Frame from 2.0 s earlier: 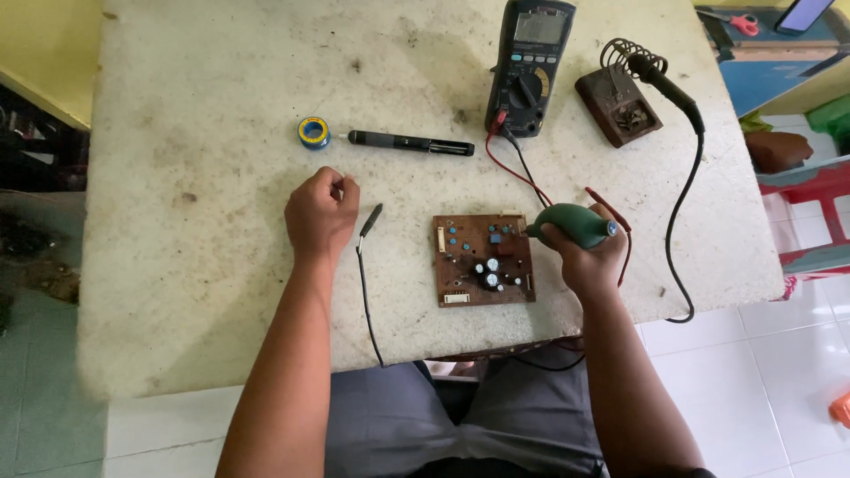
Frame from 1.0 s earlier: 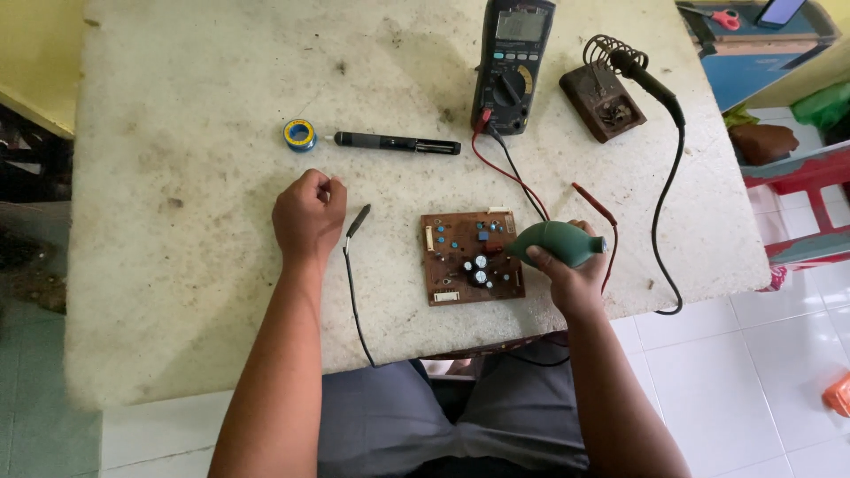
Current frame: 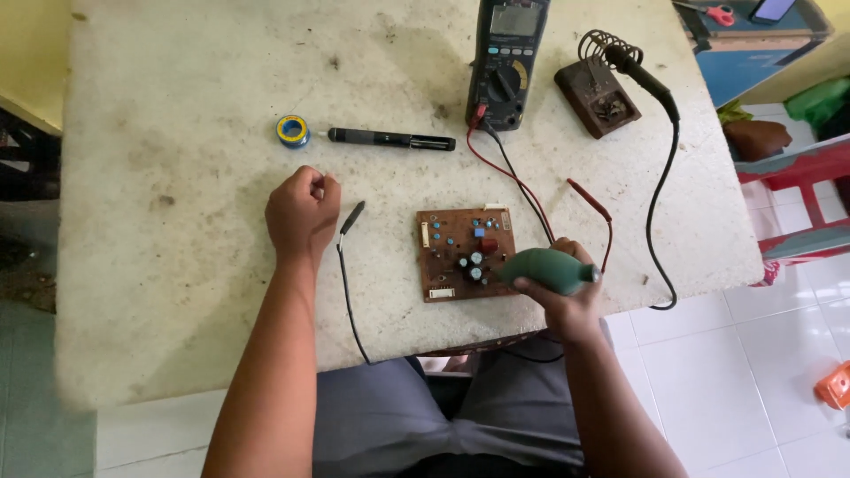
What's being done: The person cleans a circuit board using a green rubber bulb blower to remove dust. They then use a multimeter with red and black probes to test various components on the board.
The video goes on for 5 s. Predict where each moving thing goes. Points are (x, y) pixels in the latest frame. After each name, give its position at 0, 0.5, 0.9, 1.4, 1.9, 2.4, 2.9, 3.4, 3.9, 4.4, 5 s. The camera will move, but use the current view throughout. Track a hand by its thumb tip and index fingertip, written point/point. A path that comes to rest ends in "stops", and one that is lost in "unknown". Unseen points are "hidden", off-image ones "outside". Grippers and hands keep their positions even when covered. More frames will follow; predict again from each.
green rubber bulb blower: (546, 271) (467, 157) (439, 158) (450, 163) stops
red multimeter probe: (588, 198) (588, 198) (588, 198) (588, 198) (587, 200) (559, 273) (549, 273) (526, 261) stops
black multimeter probe: (352, 218) (352, 218) (352, 218) (352, 218) (351, 215) (347, 224) (424, 282) (429, 294) (434, 303) stops
left hand: (326, 180)/(326, 194) (327, 179)/(322, 192) (328, 179)/(323, 193) (330, 180)/(326, 193) (335, 217)/(334, 186) (361, 216)/(359, 212) (445, 276)/(447, 269) (455, 286)/(450, 280) (459, 292)/(458, 291) stops
right hand: (509, 286)/(546, 274) (479, 186)/(474, 136) (459, 194)/(441, 127) (552, 241)/(572, 214) (599, 206)/(588, 192) (549, 266)/(560, 270) (528, 268)/(536, 269) (520, 263)/(533, 265) (511, 264)/(522, 263) stops

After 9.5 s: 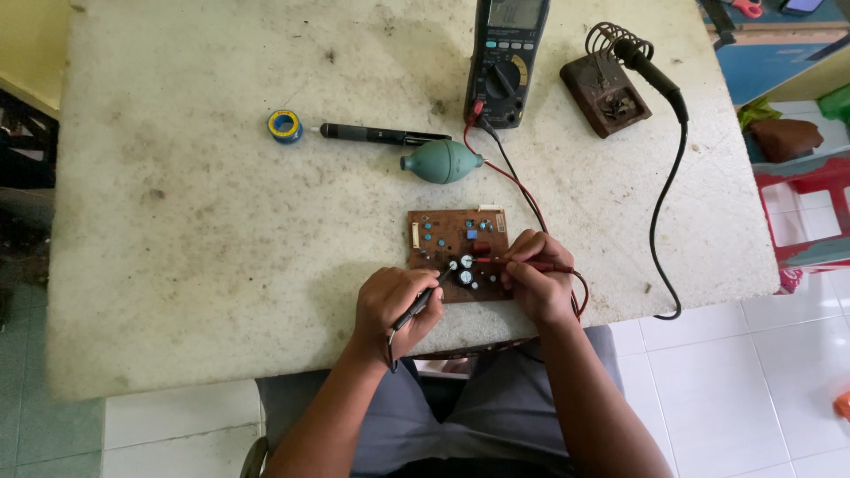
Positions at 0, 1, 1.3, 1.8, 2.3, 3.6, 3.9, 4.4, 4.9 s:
red multimeter probe: (517, 263) (547, 281) stops
black multimeter probe: (417, 304) (417, 302) (416, 302) (417, 301) (418, 303) (416, 305) (416, 303) (433, 336) (435, 334)
left hand: (439, 289)/(436, 288) (438, 287)/(436, 284) (439, 287)/(437, 286) (439, 287)/(436, 286) (439, 288)/(436, 286) (439, 288)/(438, 286) (437, 288)/(437, 287) (459, 317)/(456, 315) (462, 314)/(459, 310)
right hand: (506, 265)/(517, 264) (527, 285)/(542, 285) stops

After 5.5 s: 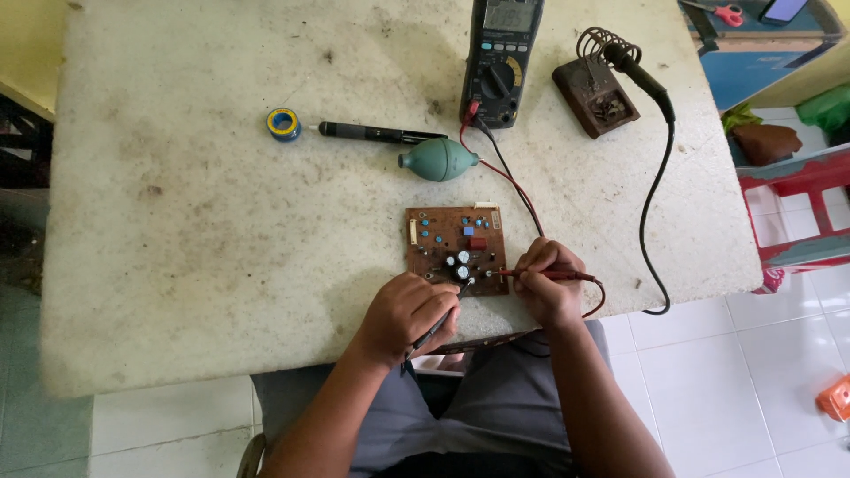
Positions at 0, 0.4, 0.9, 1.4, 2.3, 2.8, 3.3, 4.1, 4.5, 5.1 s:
red multimeter probe: (541, 274) (540, 275) (541, 274) (541, 274) (540, 275) (540, 274) (547, 281) (523, 296) stops
black multimeter probe: (433, 327) (433, 326) (432, 327) (432, 327) (432, 326) (432, 326) (432, 326) (434, 324) (425, 316) (420, 305)
left hand: (457, 308)/(456, 304) (458, 308)/(456, 303) (457, 309)/(457, 303) (456, 309)/(456, 303) (457, 308)/(455, 302) (456, 307)/(455, 303) (457, 309)/(456, 303) (456, 306)/(456, 300) (445, 301)/(444, 296) (441, 285)/(437, 282)
right hand: (519, 277)/(534, 276) (519, 277)/(534, 276) (519, 277)/(534, 276) (519, 277)/(533, 276) (519, 277)/(533, 277) (519, 277)/(533, 276) (525, 281)/(541, 282) (502, 292)/(517, 295) stops

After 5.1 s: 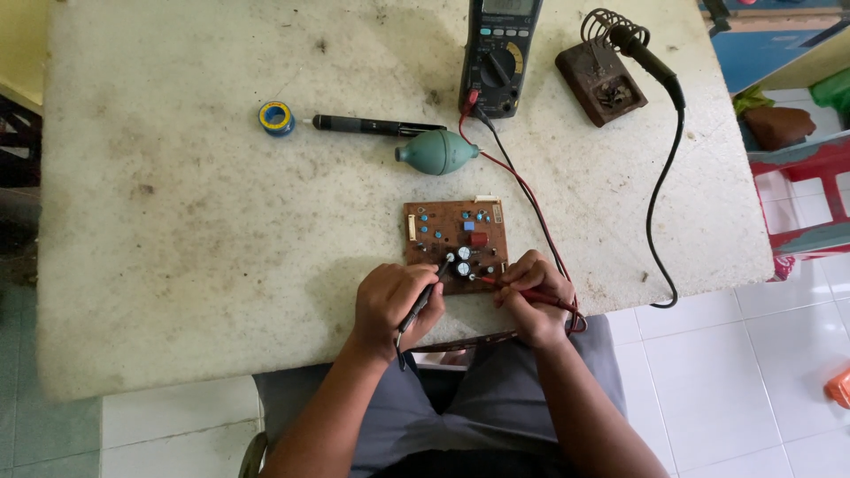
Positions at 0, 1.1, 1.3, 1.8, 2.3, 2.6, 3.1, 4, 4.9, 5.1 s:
black multimeter probe: (418, 304) (419, 303) (419, 303) (421, 306) (433, 326) stops
left hand: (439, 283)/(436, 281) (439, 283)/(436, 281) (438, 283)/(436, 280) (439, 284)/(438, 281) (451, 305)/(447, 302) (453, 299)/(448, 295) stops
right hand: (500, 289)/(516, 291) (501, 287)/(515, 290) (501, 287)/(517, 291) (502, 288)/(516, 291) (502, 288)/(516, 291) (501, 288)/(516, 291) (509, 283)/(523, 288) (489, 272)/(496, 280) stops

